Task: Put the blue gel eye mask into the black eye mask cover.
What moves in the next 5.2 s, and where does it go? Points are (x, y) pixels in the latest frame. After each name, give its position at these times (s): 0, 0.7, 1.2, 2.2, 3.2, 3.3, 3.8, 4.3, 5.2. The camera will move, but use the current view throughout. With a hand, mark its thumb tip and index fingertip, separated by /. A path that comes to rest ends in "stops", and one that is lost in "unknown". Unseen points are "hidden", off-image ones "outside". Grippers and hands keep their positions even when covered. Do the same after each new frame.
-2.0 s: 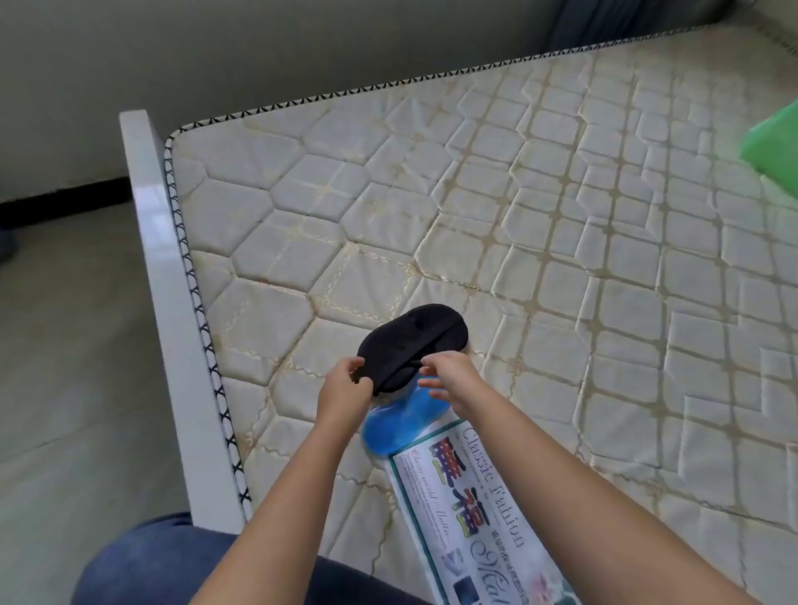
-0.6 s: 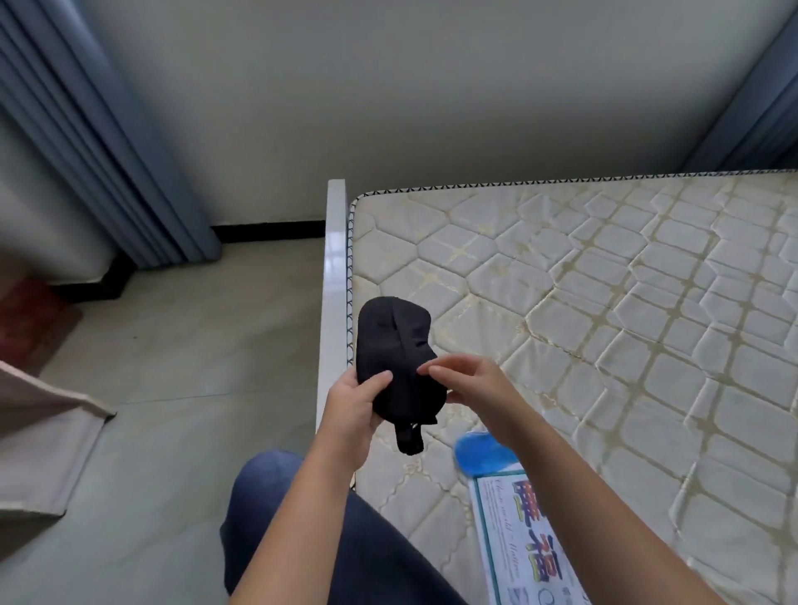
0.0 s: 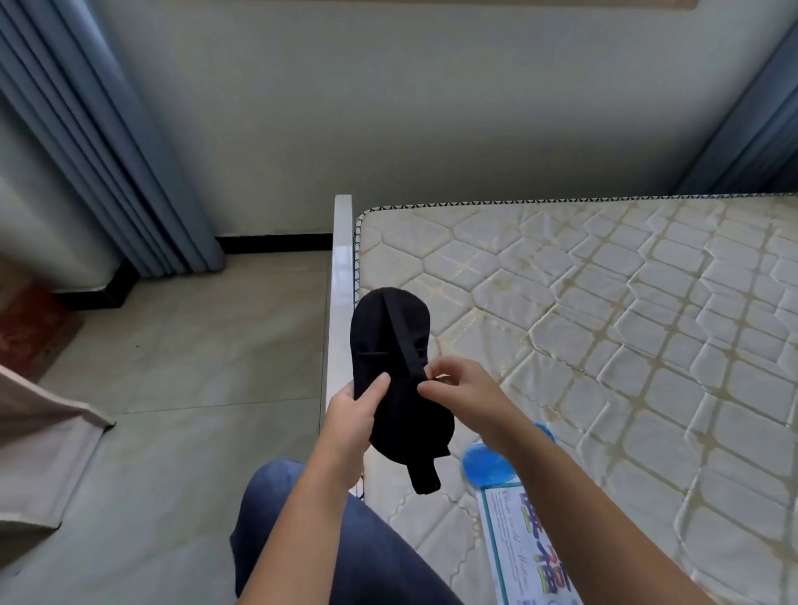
black eye mask cover: (398, 377) (375, 383) (412, 400) (414, 360) (428, 380) (427, 373) (430, 350) (438, 312) (414, 360)
left hand: (387, 372)/(396, 372) (366, 386)/(375, 381) (405, 401)/(416, 392) (407, 331)/(421, 325) (403, 351)/(416, 343) (407, 362)/(415, 350) (394, 341)/(375, 331) (422, 345)/(457, 359) (370, 335)/(376, 315)
right hand: (419, 386)/(419, 388) (454, 338)/(458, 334) (431, 342)/(434, 327) (434, 351)/(429, 375) (442, 360)/(435, 350) (439, 356)/(433, 348) (440, 335)/(438, 323) (433, 322)/(430, 320) (441, 327)/(441, 325)

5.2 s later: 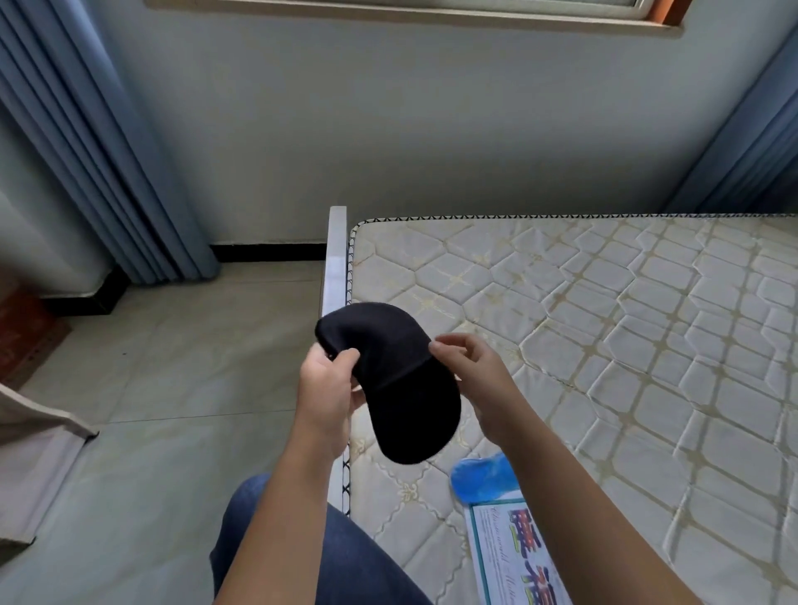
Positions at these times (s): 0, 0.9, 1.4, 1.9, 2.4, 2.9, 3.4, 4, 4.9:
black eye mask cover: (401, 374) (418, 408) (422, 424) (417, 431) (415, 431) (404, 428) (376, 420) (371, 409) (333, 376)
blue gel eye mask: (486, 478) (486, 478) (486, 478) (499, 454) (490, 449) (477, 440) (467, 389) (437, 378) (367, 408)
left hand: (357, 348)/(363, 328) (410, 395)/(417, 367) (409, 410)/(411, 383) (404, 418)/(406, 394) (401, 418)/(402, 394) (391, 414)/(394, 391) (357, 405)/(362, 382) (348, 392)/(355, 372) (310, 362)/(327, 342)
right hand: (428, 341)/(429, 339) (450, 368)/(448, 362) (490, 454)/(482, 455) (503, 471)/(506, 476) (496, 463)/(500, 474) (487, 448)/(491, 446) (489, 377)/(470, 370) (448, 350)/(438, 338) (392, 395)/(384, 388)

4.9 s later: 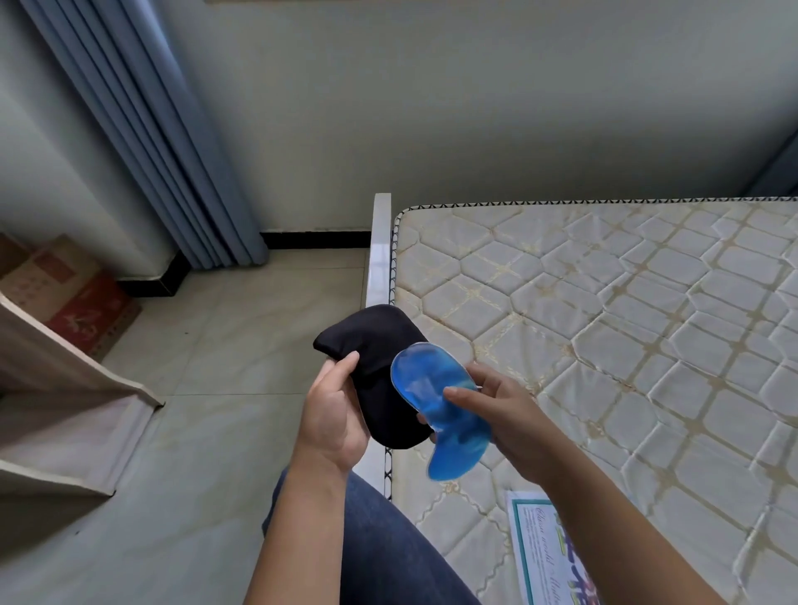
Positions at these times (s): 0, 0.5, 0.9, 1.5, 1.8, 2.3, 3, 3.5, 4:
black eye mask cover: (380, 364) (381, 353) (393, 350) (402, 350) (406, 351) (415, 351) (425, 333) (412, 346) (396, 354)
blue gel eye mask: (443, 409) (443, 415) (448, 409) (458, 407) (462, 414) (462, 419) (460, 401) (453, 422) (442, 416)
left hand: (358, 349)/(375, 330) (358, 345)/(375, 324) (381, 356)/(397, 334) (411, 399)/(426, 344) (419, 409)/(440, 371) (420, 419)/(445, 374) (431, 399)/(443, 335) (423, 415)/(448, 396) (407, 362)/(423, 362)
right hand: (440, 387)/(432, 379) (432, 391)/(425, 390) (435, 387)/(430, 382) (441, 376)/(436, 369) (440, 374)/(431, 366) (449, 359)/(450, 361) (453, 355)/(445, 340) (439, 362)/(423, 349) (431, 381)/(445, 392)

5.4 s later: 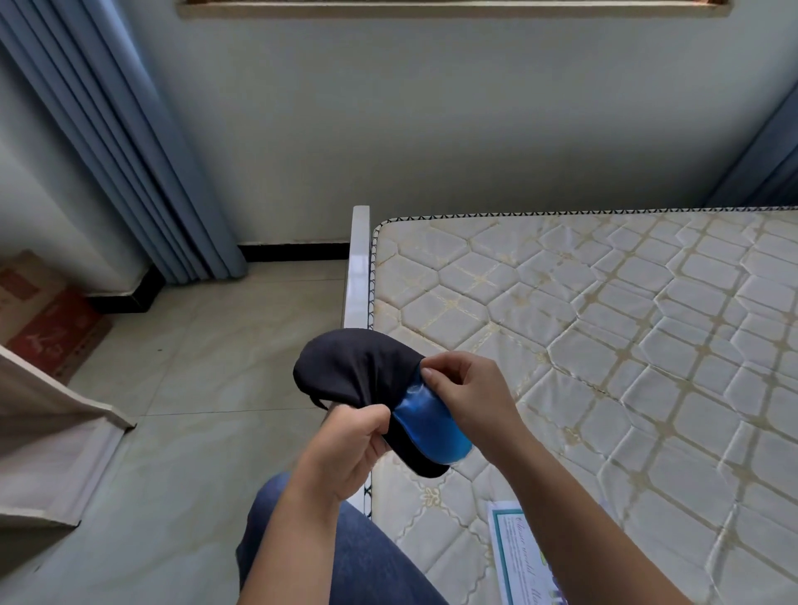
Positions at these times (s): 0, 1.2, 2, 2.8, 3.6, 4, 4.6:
black eye mask cover: (372, 378) (374, 389) (388, 390) (401, 374) (394, 372) (383, 370) (384, 368)
blue gel eye mask: (428, 422) (428, 411) (428, 450) (416, 434) (412, 414) (420, 408) (417, 446)
left hand: (388, 424)/(416, 398) (389, 426)/(420, 402) (370, 364)/(388, 356) (414, 399)/(412, 379) (387, 387)/(402, 372) (401, 385)/(404, 360) (400, 404)/(412, 382)
right hand: (420, 369)/(411, 367) (420, 374)/(433, 371) (413, 371)/(406, 393) (426, 357)/(420, 359) (421, 369)/(410, 369) (423, 364)/(431, 365) (396, 392)/(405, 405)

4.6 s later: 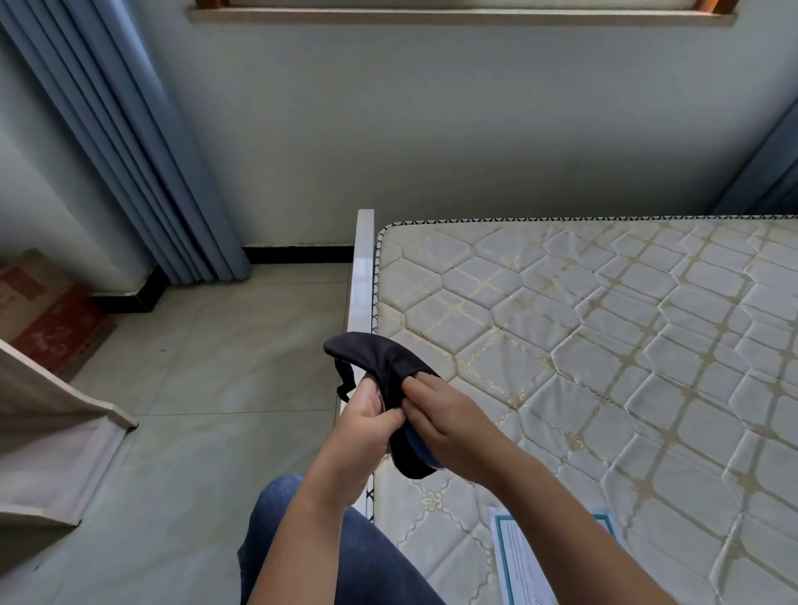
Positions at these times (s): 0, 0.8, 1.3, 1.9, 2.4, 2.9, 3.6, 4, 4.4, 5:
black eye mask cover: (389, 371) (380, 354) (398, 363) (389, 372) (415, 356) (400, 379) (381, 373) (381, 367) (373, 362) (359, 361)
blue gel eye mask: (421, 449) (401, 472) (415, 485) (412, 489) (427, 478) (428, 484) (408, 422) (411, 410) (401, 398) (391, 386)
left hand: (405, 407)/(417, 385) (347, 325)/(435, 348) (350, 340)/(462, 367) (332, 322)/(429, 338) (409, 355)/(420, 335) (389, 380)/(434, 386) (391, 390)/(398, 374) (410, 409)/(407, 365) (404, 400)/(391, 353) (392, 395)/(375, 347)
right hand: (401, 395)/(410, 408) (381, 393)/(371, 397) (388, 382)/(386, 333) (373, 402)/(357, 362) (399, 384)/(377, 326) (394, 399)/(396, 417) (404, 403)/(407, 407) (404, 389)/(407, 399) (401, 406)/(399, 398) (406, 403)/(406, 408)

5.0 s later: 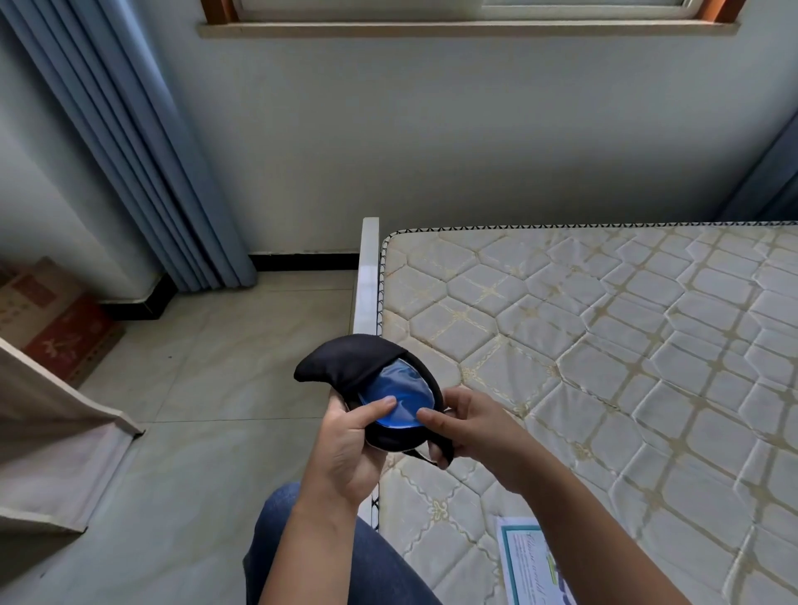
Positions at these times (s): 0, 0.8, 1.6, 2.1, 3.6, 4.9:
black eye mask cover: (365, 369) (390, 359) (412, 378) (422, 372) (392, 393) (378, 391)
blue gel eye mask: (397, 394) (409, 404) (432, 442) (432, 422) (414, 438) (418, 425)
left hand: (398, 403)/(380, 355) (404, 416)/(403, 355) (438, 413)/(428, 385) (442, 444)/(432, 400) (369, 368)/(399, 371) (373, 377)/(378, 370)
right hand: (412, 411)/(412, 416) (440, 346)/(402, 360) (421, 384)/(421, 349) (426, 389)/(425, 348) (407, 444)/(396, 382) (407, 438)/(394, 418)

